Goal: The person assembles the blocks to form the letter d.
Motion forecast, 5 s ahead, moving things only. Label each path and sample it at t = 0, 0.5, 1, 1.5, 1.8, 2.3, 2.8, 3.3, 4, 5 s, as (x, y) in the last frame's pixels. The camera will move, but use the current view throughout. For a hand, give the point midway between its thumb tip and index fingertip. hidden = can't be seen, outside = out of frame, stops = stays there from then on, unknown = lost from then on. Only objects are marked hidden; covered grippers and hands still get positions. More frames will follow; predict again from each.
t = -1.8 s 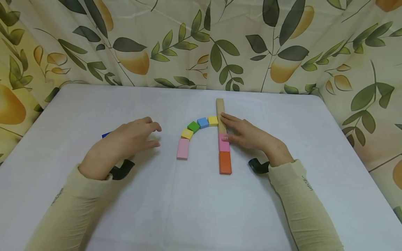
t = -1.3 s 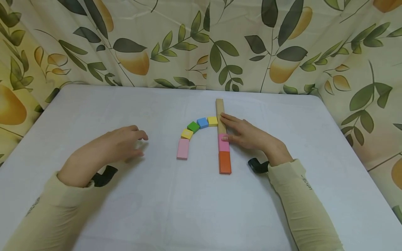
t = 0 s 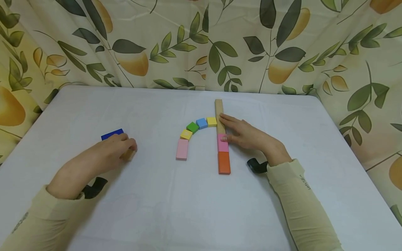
short natural wood block: (128, 155) (139, 153) (152, 152) (163, 151) (170, 152) (184, 158) (189, 162) stops
left hand: (137, 155) (149, 153) (160, 152) (171, 152) (178, 155) (193, 159) (197, 164) (198, 166) (199, 166) (194, 165)

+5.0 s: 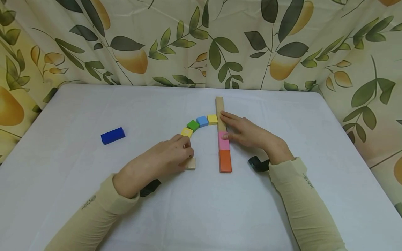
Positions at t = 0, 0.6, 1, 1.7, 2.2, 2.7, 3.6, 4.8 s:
dark blue rectangular block: (113, 136) (113, 136) (113, 136) (113, 136) (113, 136) (113, 136) (119, 133) (134, 136)
left hand: (195, 164) (193, 158) (177, 146) (151, 138) (142, 138) (135, 135) (129, 134) (144, 137)

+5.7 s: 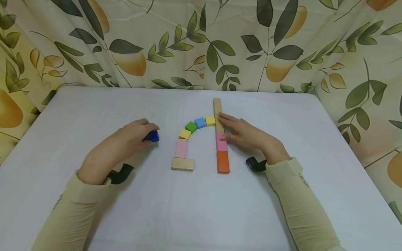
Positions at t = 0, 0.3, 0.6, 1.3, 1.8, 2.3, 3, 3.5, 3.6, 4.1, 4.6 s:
dark blue rectangular block: (151, 136) (158, 136) (166, 133) (181, 135) (184, 139) (196, 146) (208, 162) (211, 167) (211, 167) (208, 167) (207, 167)
left hand: (161, 138) (167, 137) (177, 136) (194, 139) (198, 143) (208, 148) (219, 164) (220, 168) (220, 168) (215, 166) (210, 166)

